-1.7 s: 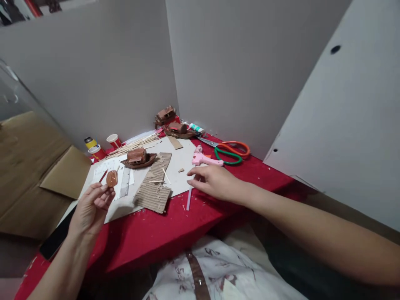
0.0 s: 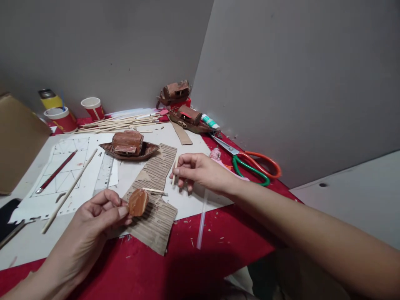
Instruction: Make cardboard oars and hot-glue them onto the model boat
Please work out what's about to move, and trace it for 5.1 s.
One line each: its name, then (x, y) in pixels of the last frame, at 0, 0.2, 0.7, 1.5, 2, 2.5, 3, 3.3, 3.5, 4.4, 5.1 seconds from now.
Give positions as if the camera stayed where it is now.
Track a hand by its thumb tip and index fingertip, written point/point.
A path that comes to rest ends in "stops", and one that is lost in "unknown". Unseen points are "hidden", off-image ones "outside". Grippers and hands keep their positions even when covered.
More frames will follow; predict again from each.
oval cardboard piece painted brown on one side: (138, 203) (137, 202) (137, 203) (136, 199) (135, 199) (135, 202) (138, 202) (137, 204) (135, 201) (140, 210) (131, 202)
short wooden stick: (175, 171) (175, 172) (170, 179) (167, 177) (171, 180) (167, 181) stops
pink hot glue gun with glue stick: (219, 158) (219, 158) (219, 158) (219, 158) (219, 158) (219, 158) (217, 165) (228, 160) (284, 136) (207, 176) (190, 196)
left hand: (128, 206)/(118, 207) (127, 206)/(119, 207) (128, 205)/(120, 206) (128, 202)/(118, 203) (127, 201)/(118, 203) (127, 203)/(117, 204) (130, 205)/(120, 207) (129, 206)/(119, 208) (128, 203)/(118, 206) (133, 244)/(137, 240) (127, 237)/(129, 224)
right hand: (171, 174)/(176, 174) (170, 174)/(172, 175) (174, 177)/(176, 188) (172, 173)/(176, 181) (169, 180)/(169, 181) (183, 172)/(175, 167) (222, 173)/(219, 154) (233, 170)/(235, 143) (271, 150)/(260, 143) (188, 191)/(170, 171) (169, 217)/(162, 222)

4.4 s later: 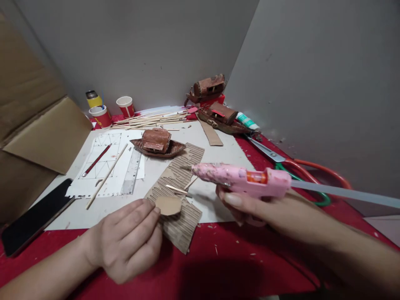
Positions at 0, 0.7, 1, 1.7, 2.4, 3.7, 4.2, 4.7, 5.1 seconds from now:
oval cardboard piece painted brown on one side: (168, 205) (161, 196) (161, 196) (155, 190) (142, 180) (160, 192) (159, 195) stops
pink hot glue gun with glue stick: (244, 182) (212, 199) (208, 198) (218, 189) (254, 166) (251, 171) (266, 176) (264, 175) (263, 174)
left hand: (159, 234)/(165, 231) (153, 226)/(155, 215) (152, 224)/(154, 216) (141, 210)/(146, 206) (135, 186)/(122, 186) (155, 215)/(163, 209) (174, 219)/(196, 210) (325, 273)/(309, 262) (331, 271)/(329, 276)
right hand: (220, 194)/(200, 171) (197, 217)/(188, 221) (194, 216)/(188, 225) (200, 203)/(185, 192) (231, 172)/(225, 189) (229, 181)/(228, 201) (230, 184)/(215, 182) unknown

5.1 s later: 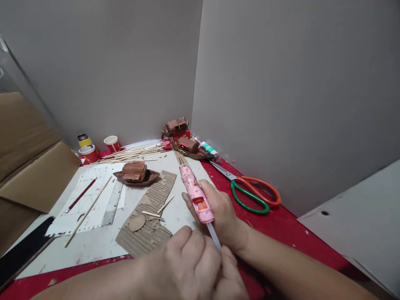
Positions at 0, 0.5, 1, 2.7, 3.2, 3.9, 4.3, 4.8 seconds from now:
pink hot glue gun with glue stick: (196, 194) (201, 189) (196, 181) (202, 171) (201, 174) (192, 192) (188, 201) (183, 200)
left hand: (223, 255)/(227, 260) (216, 253)/(228, 247) (196, 200)/(206, 215) (208, 214)/(212, 234) (211, 213)/(212, 226) (115, 213)/(119, 214) (120, 214)/(120, 214) (125, 216)/(126, 218)
right hand: (188, 198)/(195, 202) (193, 191)/(199, 193) (195, 184)/(198, 187) (193, 175)/(194, 171) (195, 180)/(199, 181) (185, 197)/(183, 210) (181, 208)/(189, 230) (179, 205)/(188, 221)

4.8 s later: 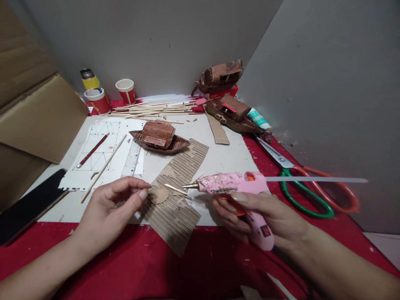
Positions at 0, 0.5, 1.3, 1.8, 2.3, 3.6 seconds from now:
pink hot glue gun with glue stick: (236, 187) (239, 190) (239, 192) (240, 193) (257, 187) hidden
left hand: (149, 193)/(149, 193) (147, 193)/(147, 193) (142, 193)/(145, 193) (143, 192)/(146, 192) outside unknown
right hand: (231, 194)/(237, 214) (230, 198)/(245, 221) (226, 200)/(243, 226) (227, 204)/(244, 227) (233, 195)/(235, 195) unknown

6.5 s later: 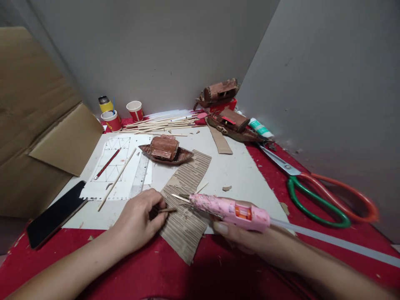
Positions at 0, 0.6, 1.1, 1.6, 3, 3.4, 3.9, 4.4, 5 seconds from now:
oval cardboard piece painted brown on one side: (167, 210) (171, 205) (171, 206) (172, 206) (168, 204) (164, 204) (160, 201) stops
pink hot glue gun with glue stick: hidden (231, 234) (230, 231) (230, 236) hidden (242, 214) (241, 215) (239, 210) (248, 190)
left hand: (162, 213)/(163, 215) (172, 203)/(162, 205) (172, 203)/(164, 205) (173, 204)/(165, 208) (168, 200)/(160, 204) (164, 199)/(158, 203) (156, 196)/(155, 190) unknown

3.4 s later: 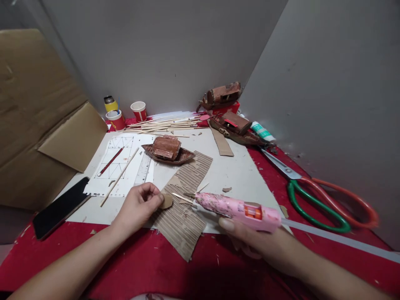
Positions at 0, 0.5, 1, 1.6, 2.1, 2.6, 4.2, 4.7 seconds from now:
pink hot glue gun with glue stick: (241, 212) (239, 213) (237, 208) (247, 190) (256, 188) (268, 197) (234, 213) (229, 231)
left hand: (165, 196)/(160, 200) (158, 193)/(156, 187) unknown
right hand: (221, 219)/(224, 246) (218, 218)/(236, 247) (219, 209)/(232, 216) (231, 190)/(242, 195) (238, 188)/(253, 195) (239, 201)/(244, 223) (211, 220)/(212, 230) (205, 231)/(224, 240)

